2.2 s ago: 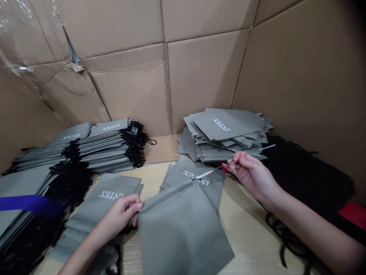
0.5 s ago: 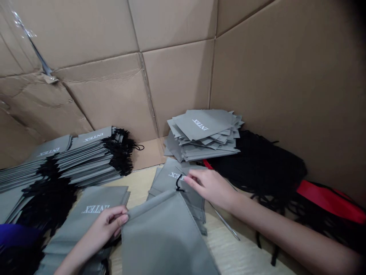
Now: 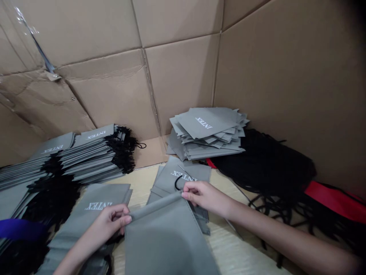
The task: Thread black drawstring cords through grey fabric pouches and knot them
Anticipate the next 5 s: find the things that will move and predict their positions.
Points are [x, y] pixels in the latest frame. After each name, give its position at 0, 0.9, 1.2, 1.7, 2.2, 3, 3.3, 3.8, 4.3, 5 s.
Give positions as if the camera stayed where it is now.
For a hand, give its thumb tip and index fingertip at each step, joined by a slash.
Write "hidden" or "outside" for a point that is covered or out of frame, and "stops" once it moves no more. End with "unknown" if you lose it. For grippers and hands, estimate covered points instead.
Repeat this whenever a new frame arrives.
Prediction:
grey INTEX fabric pouch: [167, 241] [166, 243] [168, 245] [170, 247] [167, 248] [168, 247] [167, 247] [166, 247] [153, 250] [172, 249]
black drawstring cord: [178, 183] [187, 188] [187, 188] [186, 189] [185, 191] [186, 189] [185, 192] [184, 189] [179, 194] [193, 195]
left hand: [134, 214]/[125, 223] [132, 210]/[121, 218] [133, 208]/[126, 217] [132, 209]/[127, 218] [132, 209]/[124, 220] [131, 210]/[125, 219] [131, 210]/[126, 219] [130, 209]/[124, 220] [122, 209]/[117, 217] [188, 199]/[185, 206]
right hand: [182, 193]/[188, 199] [201, 182]/[202, 191] [199, 182]/[201, 189] [193, 188]/[191, 183] [194, 184]/[196, 191] [193, 187]/[190, 182] [191, 191]/[191, 189] [193, 185]/[192, 187] [200, 188]/[189, 190] [214, 190]/[201, 188]

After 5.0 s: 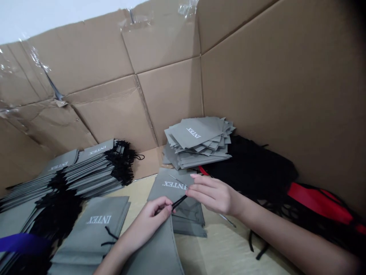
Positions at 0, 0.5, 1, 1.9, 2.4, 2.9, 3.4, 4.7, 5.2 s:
grey INTEX fabric pouch: [160, 254] [159, 252] [158, 250] [170, 238] [128, 234] [166, 227] [167, 234] [173, 259] [171, 256]
black drawstring cord: [179, 202] [178, 202] [180, 201] [172, 202] [179, 212] [169, 204] [177, 205] [167, 208] [167, 206]
left hand: [175, 206]/[174, 213] [171, 207]/[173, 211] [173, 210]/[180, 216] [170, 209]/[174, 214] [179, 218]/[176, 216] [169, 200]/[178, 212] [172, 206]/[173, 208] [167, 211]/[156, 211] [164, 208]/[161, 207]
right hand: [195, 195]/[185, 195] [191, 193]/[188, 198] [191, 188]/[189, 196] [169, 207]/[183, 217] [174, 201]/[186, 217] unknown

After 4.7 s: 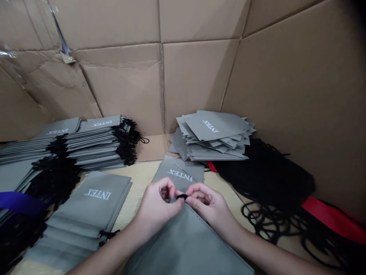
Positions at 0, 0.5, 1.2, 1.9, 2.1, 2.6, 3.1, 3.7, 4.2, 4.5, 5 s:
black drawstring cord: [182, 196] [182, 195] [184, 200] [183, 195] [183, 192] [181, 194] [181, 198] [181, 200] [185, 203] [186, 204] [189, 209]
left hand: [183, 200]/[172, 198] [178, 196]/[176, 194] [184, 199]/[182, 200] [189, 198]/[182, 199] [190, 198]/[185, 199] [184, 198]/[179, 197] [177, 202]/[179, 207] [178, 202]/[180, 200] [181, 205]/[182, 205] [181, 205]/[184, 206] [185, 211]/[188, 214]
right hand: [185, 197]/[186, 196] [187, 201]/[183, 203] [184, 206]/[186, 200] [184, 194]/[184, 197] [184, 191]/[184, 196] [182, 194]/[181, 193] [184, 199]/[184, 200] [185, 197]/[186, 203] [188, 198]/[187, 200] [187, 198]/[189, 201] [191, 205]/[189, 210]

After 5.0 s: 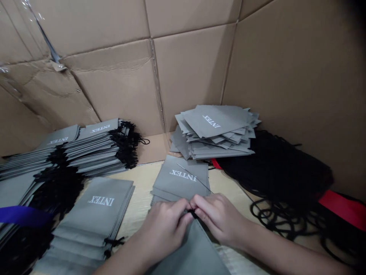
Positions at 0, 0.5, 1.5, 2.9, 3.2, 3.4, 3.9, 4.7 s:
grey INTEX fabric pouch: [192, 256] [187, 246] [182, 255] [178, 233] [173, 235] [163, 239] [163, 247] [171, 244]
black drawstring cord: [192, 212] [192, 207] [190, 206] [193, 222] [192, 223] [181, 194] [184, 197] [187, 209]
left hand: [189, 215]/[191, 218] [189, 209]/[188, 216] [190, 210]/[195, 220] [192, 210]/[187, 233] [187, 205]/[183, 235] [178, 186]/[171, 208] [181, 195]/[184, 209] [188, 204]/[186, 222]
right hand: [194, 209]/[193, 213] [193, 200]/[200, 211] [191, 198]/[198, 217] unknown

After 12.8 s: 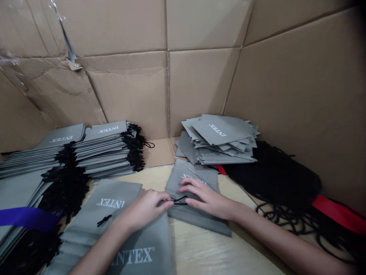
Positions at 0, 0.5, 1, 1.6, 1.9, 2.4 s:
grey INTEX fabric pouch: [143, 251] [145, 251] [146, 251] [151, 249] [150, 245] [142, 244]
black drawstring cord: [180, 201] [180, 200] [182, 196] [185, 190] [186, 188] [185, 198]
left hand: [172, 202]/[170, 211] [171, 201]/[169, 213] [173, 199]/[170, 210] [148, 190]/[141, 207] [144, 191]/[137, 204] [143, 195]/[137, 202]
right hand: [187, 201]/[181, 195] [187, 199]/[183, 199] [190, 192]/[185, 194] [202, 183]/[194, 188] [204, 181]/[196, 188] [198, 188]/[188, 184]

